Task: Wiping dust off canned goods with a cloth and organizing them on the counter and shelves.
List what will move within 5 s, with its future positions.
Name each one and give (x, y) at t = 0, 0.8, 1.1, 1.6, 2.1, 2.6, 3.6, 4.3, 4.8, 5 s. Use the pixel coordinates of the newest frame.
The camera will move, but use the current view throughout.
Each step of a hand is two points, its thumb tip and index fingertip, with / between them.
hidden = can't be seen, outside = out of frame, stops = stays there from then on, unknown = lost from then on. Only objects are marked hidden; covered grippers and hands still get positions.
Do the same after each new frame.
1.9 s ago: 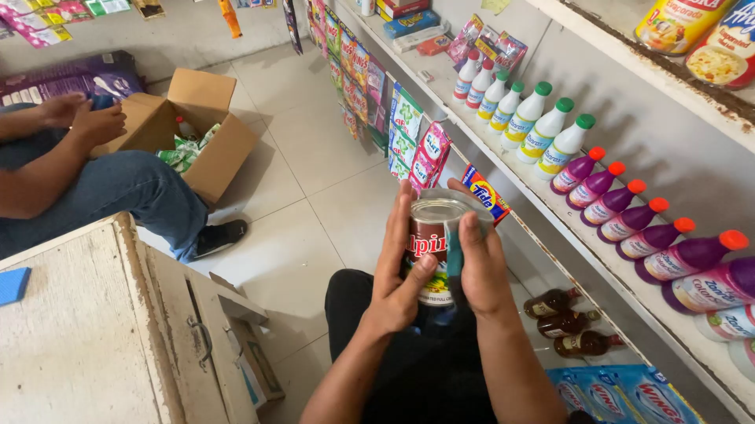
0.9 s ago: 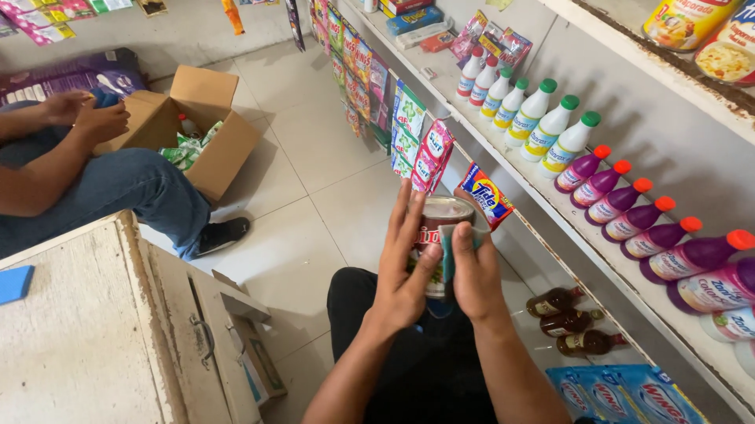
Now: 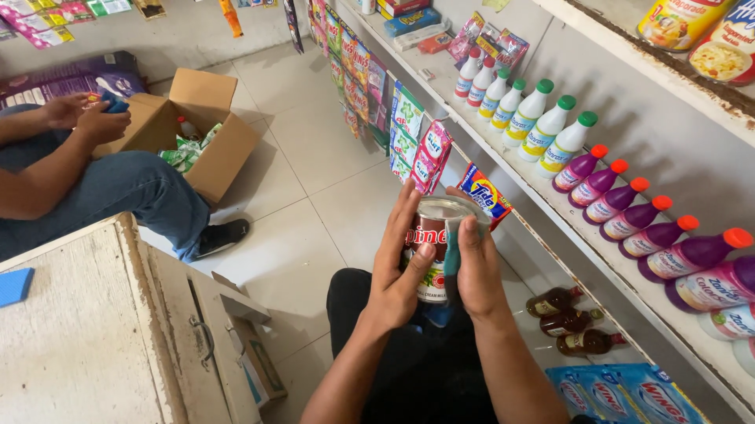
brown Alpine milk can: (435, 249) (437, 247) (432, 246) (434, 245) (425, 244) (412, 239) (433, 246) (402, 233) (408, 233) (414, 238)
teal and blue cloth: (453, 259) (446, 263) (443, 260) (445, 258) (437, 268) (427, 269) (446, 275) (420, 266) (425, 266) (429, 281)
left hand: (434, 245)/(420, 190) (432, 244)/(419, 190) (427, 242)/(409, 187) (430, 243)/(414, 187) (421, 240)/(400, 185) (402, 239)/(376, 187) (434, 250)/(401, 192) (395, 238)/(363, 187) (403, 242)/(368, 185) (413, 247)/(376, 194)
right hand: (469, 220)/(450, 190) (453, 229)/(452, 193) (445, 229)/(446, 190) (453, 225)/(451, 186) (433, 237)/(436, 203) (415, 237)/(417, 209) (458, 233)/(440, 208) (413, 242)/(412, 203) (420, 242)/(426, 192) (432, 246)/(442, 186)

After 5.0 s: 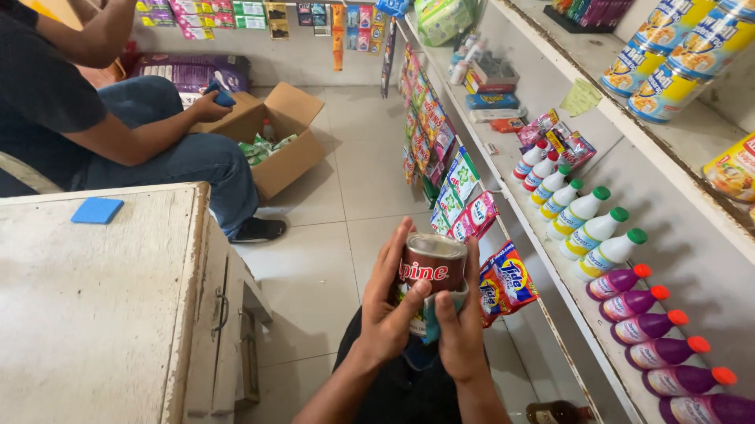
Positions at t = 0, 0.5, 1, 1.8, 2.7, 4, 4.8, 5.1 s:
brown Alpine milk can: (431, 279) (425, 297) (413, 306) (437, 259) (397, 269) (400, 273) (391, 274) (394, 278)
teal and blue cloth: (432, 324) (443, 333) (431, 323) (452, 286) (405, 304) (411, 301) (404, 299) (410, 292)
left hand: (427, 287)/(409, 229) (423, 306)/(394, 250) (412, 317)/(381, 260) (438, 276)/(419, 227) (393, 271)/(392, 257) (392, 291)/(394, 257) (392, 285)/(392, 255) (391, 281)/(382, 253)
right hand: (444, 291)/(470, 242) (455, 298)/(439, 258) (444, 281)/(447, 229) (466, 242)/(454, 250) (413, 268)/(410, 263) (429, 271)/(411, 255) (417, 269)/(393, 259) (425, 256)/(404, 244)

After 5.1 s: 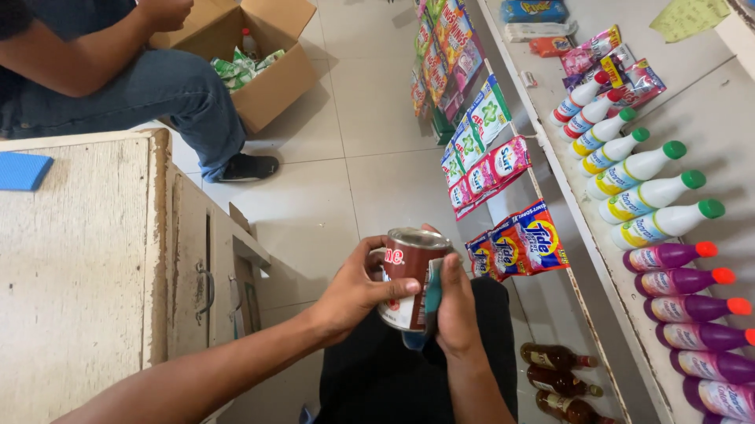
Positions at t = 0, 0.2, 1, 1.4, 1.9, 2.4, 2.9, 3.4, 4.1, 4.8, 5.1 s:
brown Alpine milk can: (413, 278) (408, 273) (420, 255) (424, 261) (425, 261) (417, 260) (424, 273) (430, 278) (424, 269) (432, 271) (428, 274)
teal and blue cloth: (432, 297) (419, 303) (430, 282) (434, 297) (429, 296) (422, 294) (424, 308) (441, 307) (436, 304) (452, 285) (443, 308)
left hand: (411, 289)/(396, 242) (396, 260)/(406, 247) (420, 265)/(415, 228) (397, 253)/(418, 241) (403, 261)/(419, 241) (411, 267)/(413, 245) (410, 280)/(416, 261) (413, 286)/(419, 266) (417, 280)/(421, 255) (425, 295)/(425, 258) (424, 288)/(427, 259)
right hand: (454, 259)/(423, 231) (444, 271)/(416, 252) (461, 241)/(437, 211) (467, 265)/(429, 234) (453, 266)/(449, 229) (443, 257)/(446, 220) (443, 276)/(439, 238) (471, 274)/(448, 233) (452, 273)/(450, 230) (486, 249)/(460, 213) (471, 264)/(452, 228)

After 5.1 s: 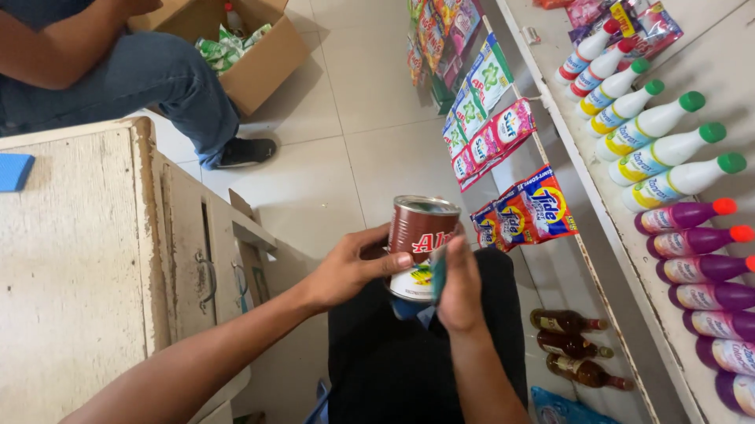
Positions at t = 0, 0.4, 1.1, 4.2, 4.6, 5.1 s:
brown Alpine milk can: (420, 249) (421, 255) (413, 265) outside stops
teal and blue cloth: (436, 283) (425, 293) (435, 291) hidden hidden hidden
left hand: (415, 264)/(419, 233) (405, 268)/(412, 229) (406, 280)/(413, 244) outside outside outside
right hand: (464, 236)/(444, 199) (444, 258)/(447, 216) (464, 236)/(429, 235) unknown

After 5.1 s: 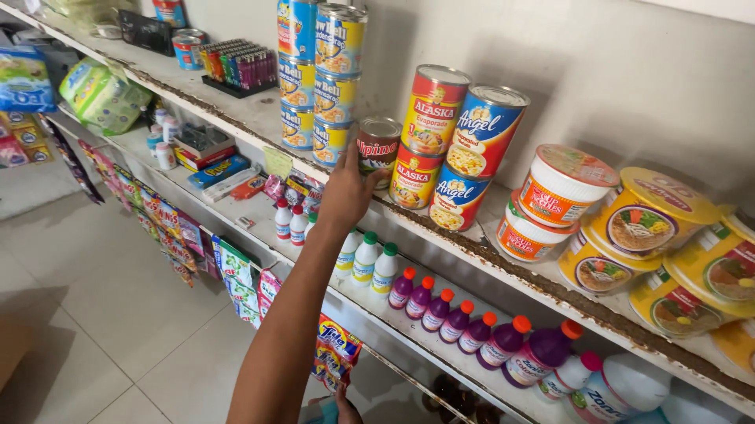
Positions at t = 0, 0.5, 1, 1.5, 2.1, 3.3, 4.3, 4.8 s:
teal and blue cloth: hidden hidden (305, 418) outside outside hidden hidden hidden
left hand: (388, 170)/(356, 139) (377, 202)/(342, 168) (294, 369)/(271, 343) outside/(251, 405) outside unknown

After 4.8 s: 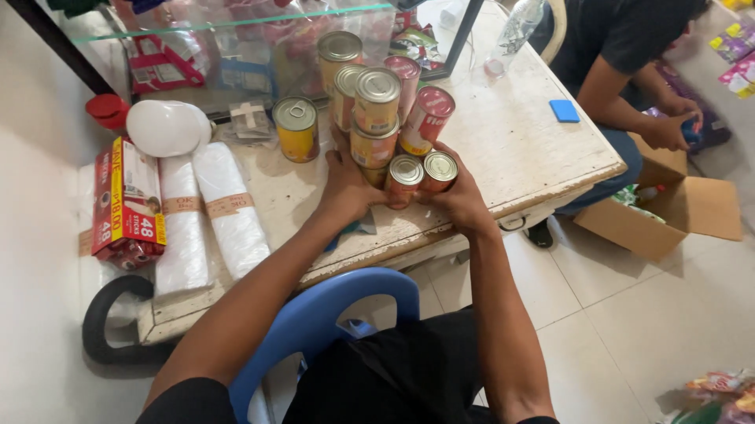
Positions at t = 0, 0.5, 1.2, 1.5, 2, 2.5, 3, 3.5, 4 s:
teal and blue cloth: (354, 227) (338, 248) (271, 211) (267, 210) (295, 202) (629, 389) outside outside outside
yellow pull-tab can: (296, 130) (296, 130) (296, 130) (292, 107) (410, 204) outside outside outside outside
bunch of stacked red and yellow cans: (389, 127) (406, 109) (406, 109) (406, 109) (406, 109) (406, 109) hidden hidden hidden
left hand: (408, 208)/(332, 129) (385, 214)/(329, 140) (243, 202)/(241, 173) (241, 187)/(256, 168) (296, 242)/(312, 205) outside outside outside outside
right hand: (408, 204)/(432, 144) (420, 200)/(466, 139) (295, 146)/(312, 100) (299, 141)/(315, 128) (395, 244)/(437, 236) outside outside outside outside

